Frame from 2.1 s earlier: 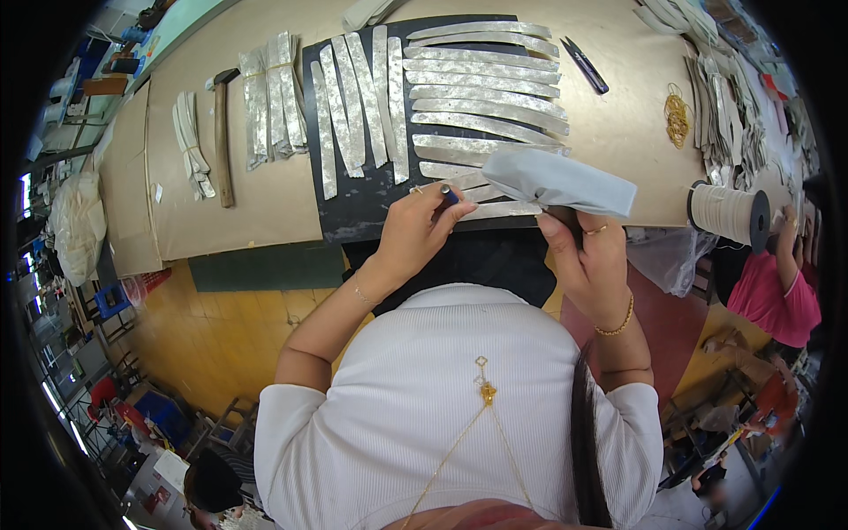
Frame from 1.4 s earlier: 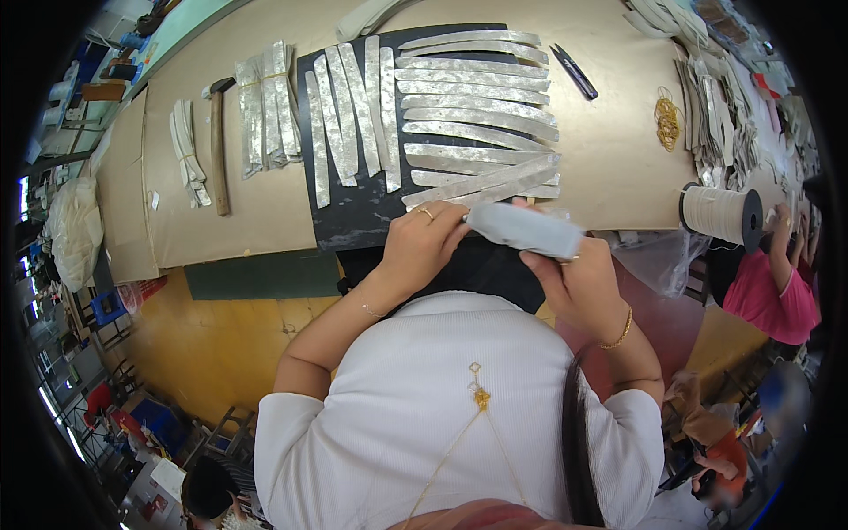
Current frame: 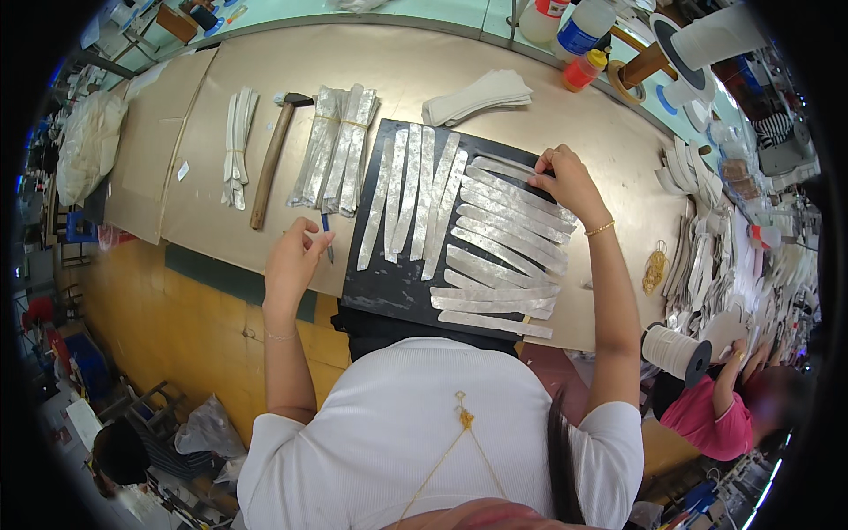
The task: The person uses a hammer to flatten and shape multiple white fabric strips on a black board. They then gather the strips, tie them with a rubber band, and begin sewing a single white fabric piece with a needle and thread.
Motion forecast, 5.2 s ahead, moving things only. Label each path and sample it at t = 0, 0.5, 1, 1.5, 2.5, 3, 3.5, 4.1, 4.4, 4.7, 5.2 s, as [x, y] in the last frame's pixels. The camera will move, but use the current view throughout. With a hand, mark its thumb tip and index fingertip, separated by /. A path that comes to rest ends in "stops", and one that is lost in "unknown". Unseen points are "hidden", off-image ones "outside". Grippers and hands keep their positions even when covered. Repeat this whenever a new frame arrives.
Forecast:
bunch of shiny white fabric strips: [510, 238] [507, 239] [511, 239] [517, 235] [512, 248] [512, 252] [513, 249] [502, 258] [502, 258] [494, 257] [493, 256]
left hand: [330, 234]/[314, 234] [440, 222]/[431, 210] [500, 212]/[504, 195] [505, 245]/[505, 197] [501, 284]/[504, 242] [501, 287]/[503, 243] [502, 285]/[507, 245] [485, 279]/[490, 246] [483, 272]/[487, 244] [458, 216]/[451, 200] [447, 213]/[448, 205]
right hand: [531, 180]/[537, 166] [525, 179]/[536, 168] [521, 186]/[531, 175] [518, 186]/[526, 175] [505, 213]/[518, 191] [510, 205]/[515, 197] [525, 190]/[528, 188] [499, 230]/[512, 205] [500, 233]/[511, 210] [489, 227]/[496, 208] [481, 229]/[486, 222]

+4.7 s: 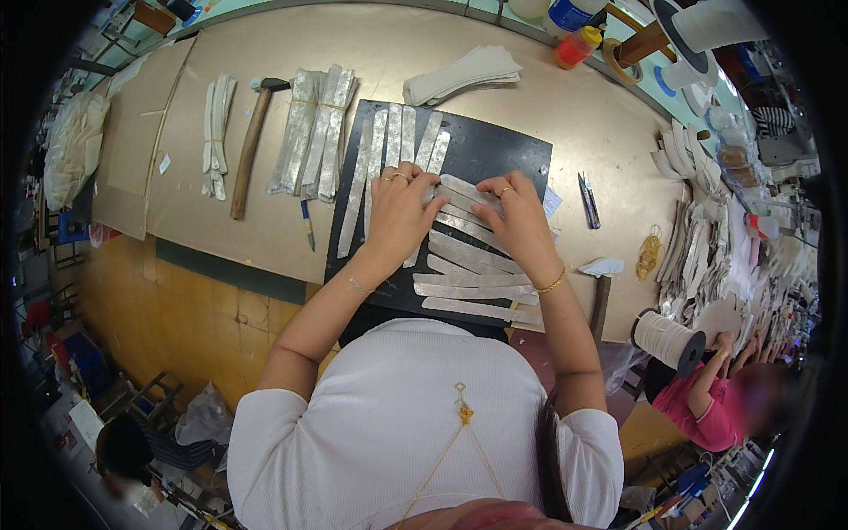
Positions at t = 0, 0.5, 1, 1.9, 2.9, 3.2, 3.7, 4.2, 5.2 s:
left hand: [443, 199]/[435, 182] [432, 195]/[432, 187] [445, 202]/[447, 196] [448, 184]/[453, 190] [453, 177]/[454, 191] [447, 164]/[458, 183] [425, 196]/[426, 183] [461, 250]/[472, 232] [421, 211]/[422, 191]
right hand: [476, 210]/[483, 190] [467, 212]/[472, 205] [478, 215]/[482, 208] [471, 213]/[474, 200] [495, 225]/[499, 213] [577, 241]/[575, 228] [479, 222]/[485, 211] [496, 212]/[507, 195] [460, 193]/[462, 179]

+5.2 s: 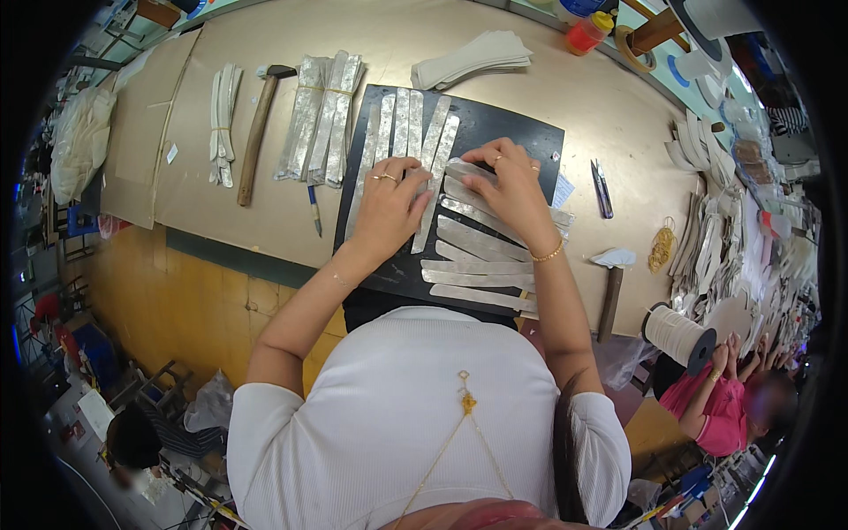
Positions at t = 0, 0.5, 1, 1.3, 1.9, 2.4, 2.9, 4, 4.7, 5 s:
bunch of shiny white fabric strips: [485, 228] [489, 228] [492, 221] [494, 221] [494, 217] [499, 210] [498, 217] [509, 219] [499, 206] [510, 210]
left hand: [430, 197]/[431, 176] [430, 200]/[426, 197] [445, 204]/[438, 194] [435, 199]/[431, 194] [243, 279]/[231, 276] [229, 240]/[221, 239] [477, 237]/[490, 190] [468, 202]/[479, 166] [469, 247]/[479, 203] [456, 234]/[461, 191]
right hand: [469, 178]/[471, 164] [495, 216]/[497, 204] [476, 253]/[484, 234] [477, 255]/[486, 240] [483, 256]/[491, 237] [488, 236]/[497, 225] [489, 214]/[503, 187] [492, 262]/[501, 253] [506, 207]/[515, 194] [486, 305]/[490, 292]

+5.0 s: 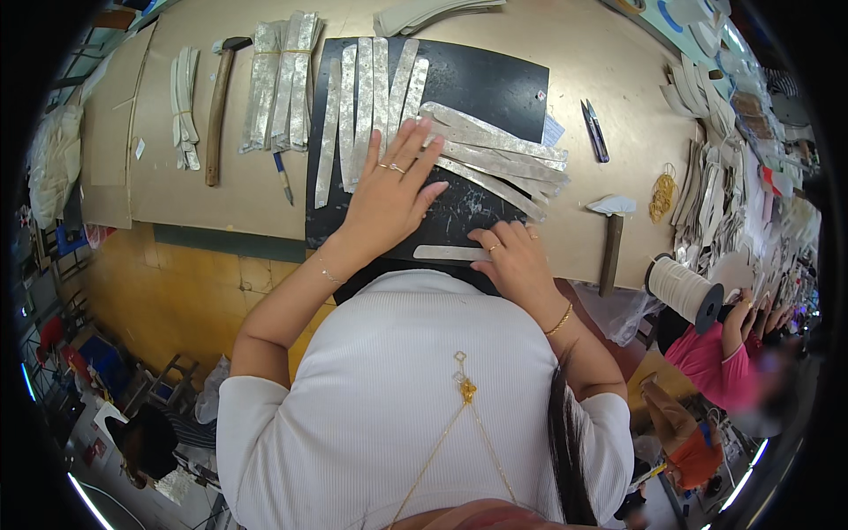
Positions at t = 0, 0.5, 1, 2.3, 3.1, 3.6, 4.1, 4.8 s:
bunch of shiny white fabric strips: [496, 156] [477, 146] [483, 158] [472, 139] [491, 157] stops
left hand: [437, 186]/[439, 138] [378, 165]/[376, 126] [412, 71]/[401, 53] [383, 118]/[393, 101] [487, 211]/[502, 163] [448, 167]/[452, 125] [363, 77]/[346, 60] [370, 64]/[360, 48]
right hand: [477, 262]/[480, 247] [489, 168]/[490, 157] [425, 81]/[439, 62] [449, 122]/[453, 123] [494, 161]/[500, 143] [474, 114]/[480, 97] [378, 62]/[385, 38] [377, 60]/[389, 50]

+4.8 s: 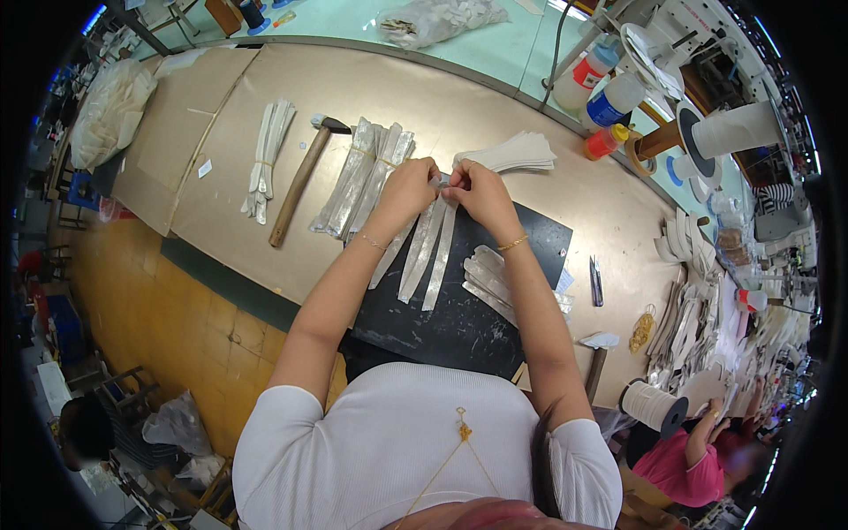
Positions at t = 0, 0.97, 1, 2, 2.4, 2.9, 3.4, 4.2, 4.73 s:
bunch of shiny white fabric strips: [507, 286] [507, 286] [507, 286] [507, 286] [513, 294] [502, 287] [505, 293] [499, 303] [527, 272]
left hand: [435, 192]/[431, 175] [451, 135]/[456, 130] [453, 140]/[460, 136] [455, 200]/[448, 170] [492, 268]/[488, 239] [461, 266]/[458, 239] [439, 292]/[452, 290] [465, 299]/[468, 281] [499, 266]/[492, 222]
right hand: [446, 194]/[457, 188] [457, 222]/[463, 211] [456, 212]/[461, 201] [463, 299]/[458, 270] [543, 329]/[552, 306] [497, 289]/[519, 255] [479, 300]/[498, 269] [487, 308]/[500, 282] [523, 278]/[531, 250]

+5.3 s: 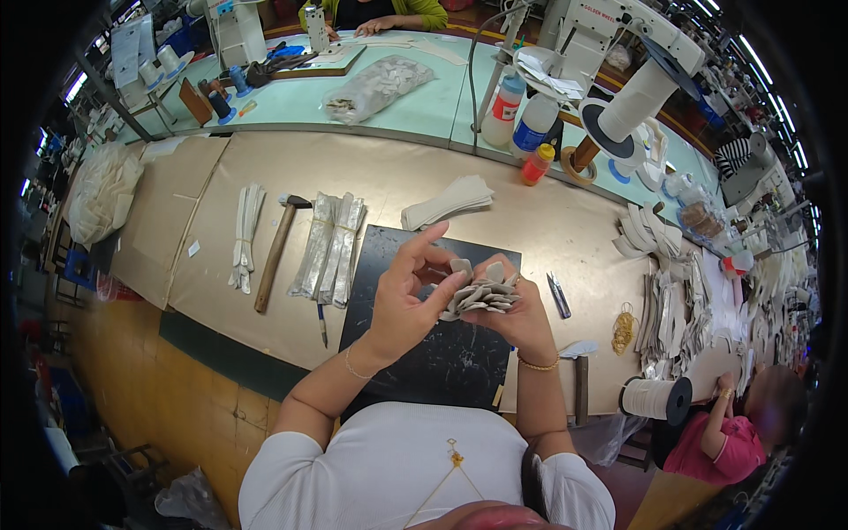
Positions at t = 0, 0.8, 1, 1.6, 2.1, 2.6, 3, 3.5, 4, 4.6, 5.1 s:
bunch of shiny white fabric strips: [480, 291] [452, 323] [436, 320] [433, 315] [427, 300] [431, 342] [399, 309] [430, 314] [401, 336] [402, 355] [377, 305]
yellow rubber band: hidden hidden hidden hidden [493, 284] [481, 283] [442, 327] [472, 328] [408, 338] [417, 341] [390, 289]
left hand: [458, 281]/[440, 222] [448, 317]/[456, 301] [432, 314]/[439, 292] [446, 315]/[450, 300] [443, 304]/[450, 282] [451, 359]/[455, 349] [404, 306]/[433, 291] [443, 342]/[456, 326] [404, 301]/[436, 330] [397, 313]/[426, 337] [383, 304]/[396, 297]
right hand: [460, 318]/[468, 283] [455, 287]/[479, 263] [567, 284]/[571, 278] [635, 295]/[636, 297] [482, 286]/[489, 266] [466, 339]/[457, 254] [541, 390]/[499, 373] [485, 346]/[500, 246] [430, 376]/[423, 345] [428, 326]/[437, 291] [425, 255]/[431, 232]

